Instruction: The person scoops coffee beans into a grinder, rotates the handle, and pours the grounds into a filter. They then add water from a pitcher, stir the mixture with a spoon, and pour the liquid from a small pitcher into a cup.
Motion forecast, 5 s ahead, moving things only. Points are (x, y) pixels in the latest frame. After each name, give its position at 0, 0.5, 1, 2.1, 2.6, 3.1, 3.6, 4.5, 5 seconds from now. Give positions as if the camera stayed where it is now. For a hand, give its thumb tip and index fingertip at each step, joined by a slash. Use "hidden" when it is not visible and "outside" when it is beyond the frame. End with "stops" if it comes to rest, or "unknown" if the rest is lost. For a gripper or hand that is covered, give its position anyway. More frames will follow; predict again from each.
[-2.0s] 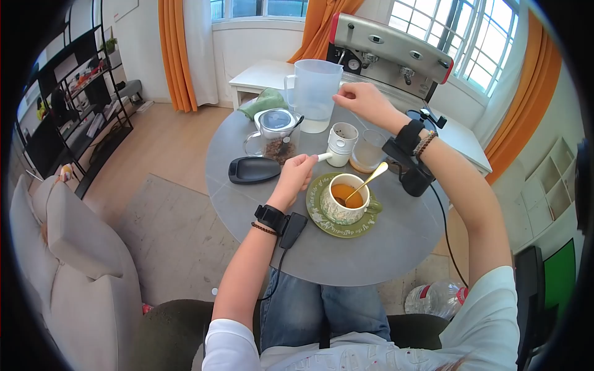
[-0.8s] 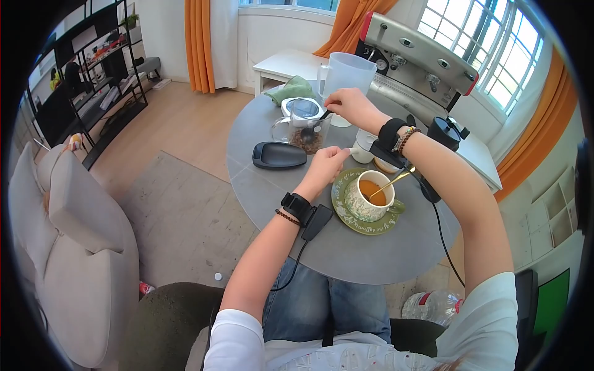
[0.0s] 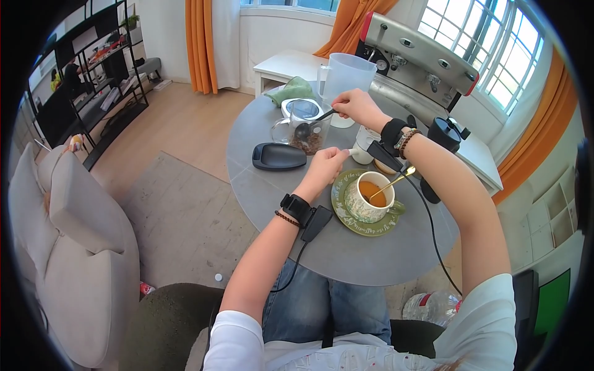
black measuring scoop: (311, 125) (316, 107) (304, 125) (307, 129) stops
black manual coffee grinder with glass base: (441, 142) (441, 142) (441, 142) (441, 142) (441, 142) (441, 149) (471, 126) (441, 200) (438, 199)
round black grinder lid: (446, 131) (446, 131) (446, 131) (446, 131) (446, 131) (445, 126) (487, 106) (456, 175) (455, 177)
small black and white grinder knob: (453, 122) (453, 122) (453, 122) (453, 122) (453, 122) (452, 122) (496, 105) (468, 171) (466, 170)
right hand: (335, 105)/(335, 107) (352, 98)/(349, 101) (343, 104)/(340, 107) (347, 102)/(347, 104) (438, 103)/(445, 96) (434, 135)/(449, 112) (478, 113)/(487, 94) (449, 197)/(460, 152) (465, 179)/(460, 160)

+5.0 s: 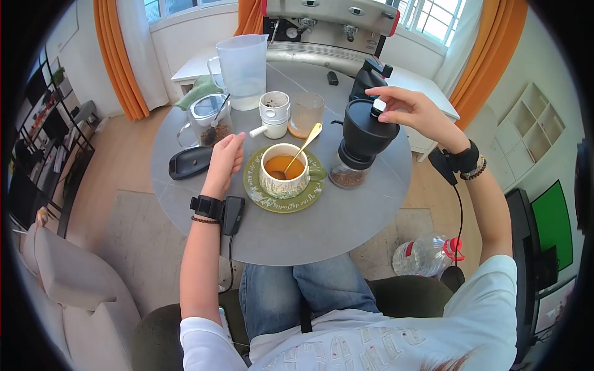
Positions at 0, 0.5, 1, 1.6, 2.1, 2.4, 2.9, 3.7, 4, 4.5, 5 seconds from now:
round black grinder lid: (371, 119) (371, 119) (371, 119) (371, 119) (371, 119) (371, 118) (372, 116) (392, 89) (420, 109) (423, 140) (425, 140)
small black and white grinder knob: (379, 107) (379, 103) (409, 130) (382, 167) stops
right hand: (381, 118)/(370, 98) (381, 107)/(377, 100) (407, 135)/(406, 127) (387, 172)/(384, 163) (382, 136)/(386, 88) (366, 144)/(374, 89) (367, 139)/(373, 89) (388, 104)/(395, 70) (418, 119)/(425, 101) (417, 144)/(432, 126) (421, 145)/(433, 128)

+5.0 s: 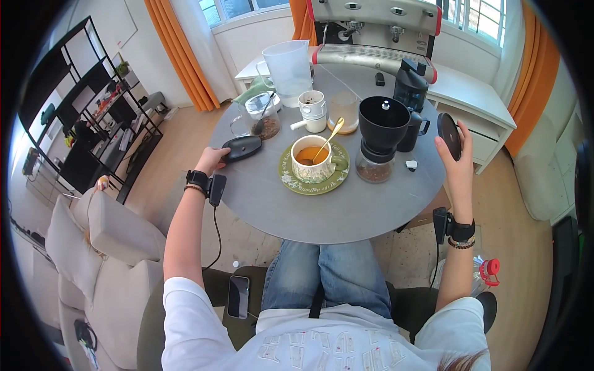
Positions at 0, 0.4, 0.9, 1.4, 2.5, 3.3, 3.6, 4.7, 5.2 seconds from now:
round black grinder lid: (449, 136) (448, 135) (449, 135) (451, 135) (446, 136) (443, 136) (418, 116) (384, 112) (384, 112)
black oval bean tray: (241, 148) (233, 152) (286, 99) (339, 77) (258, 98) (250, 151) stops
single brown coffee bean: (244, 148) (237, 154) (288, 100) (349, 87) hidden hidden hidden hidden hidden
left hand: (229, 147)/(227, 153) (221, 149)/(217, 155) (265, 92)/(261, 104) (327, 59)/(311, 61) (243, 87)/(239, 78) (237, 151)/(232, 157) (242, 135)/(236, 136) (364, 96)/(374, 91) (400, 142)/(359, 90)
right hand: (438, 139)/(457, 123) (437, 139)/(456, 122) (438, 139)/(457, 121) (441, 139)/(461, 121) (433, 140)/(453, 121) (429, 141)/(448, 121) (401, 133)/(423, 93) (400, 113)/(404, 99) (415, 165)/(415, 152)

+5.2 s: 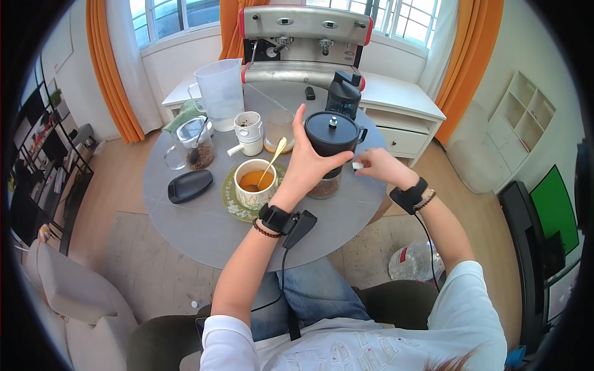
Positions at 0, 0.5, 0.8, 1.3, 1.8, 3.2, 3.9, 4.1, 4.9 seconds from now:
small black and white grinder knob: (357, 166) (337, 113) (336, 114) (337, 116) (337, 116) (332, 116) (342, 117) (332, 111) (336, 116)
left hand: (350, 155)/(303, 108) (342, 168)/(307, 127) (343, 167)/(313, 135) (346, 166)/(316, 136) stops
right hand: (360, 173)/(357, 161) (343, 117)/(332, 105) (343, 119)/(328, 109) (348, 117)/(328, 113) (348, 116)/(330, 111) (334, 127)/(335, 112) (334, 115)/(348, 112) (341, 115)/(335, 99) (333, 117)/(359, 116)

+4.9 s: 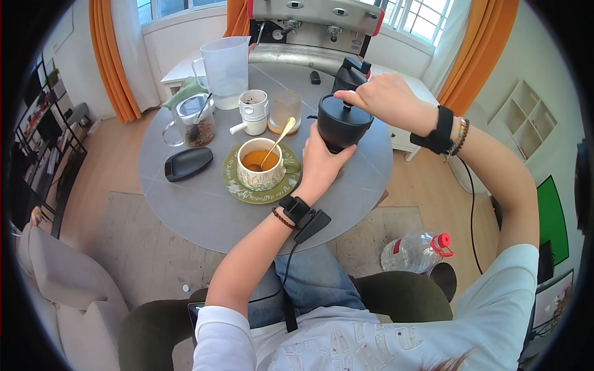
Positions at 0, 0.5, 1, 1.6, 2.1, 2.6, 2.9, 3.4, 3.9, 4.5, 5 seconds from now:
right hand: (346, 101)/(372, 102) (360, 104)/(349, 96) (358, 115)/(348, 96) (335, 106)/(364, 96) (356, 115)/(354, 102) (351, 115)/(353, 98) (344, 101)/(373, 105) (358, 107)/(355, 102) (347, 105)/(365, 115) (361, 108)/(368, 99) (364, 101)/(346, 96)

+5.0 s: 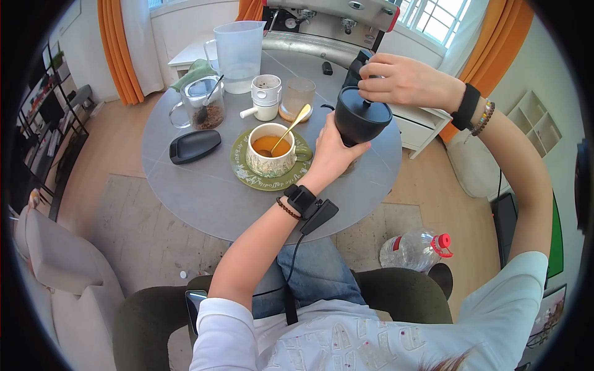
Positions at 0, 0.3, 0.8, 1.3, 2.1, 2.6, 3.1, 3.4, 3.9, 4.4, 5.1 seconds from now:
right hand: (384, 93)/(366, 87) (368, 94)/(396, 95) (369, 96)/(371, 94) (362, 101)/(368, 97) (377, 99)/(363, 96) (369, 95)/(379, 87) (365, 102)/(359, 88) (367, 95)/(377, 93) (370, 91)/(375, 85) (378, 96)/(373, 96) (377, 94)/(372, 87)

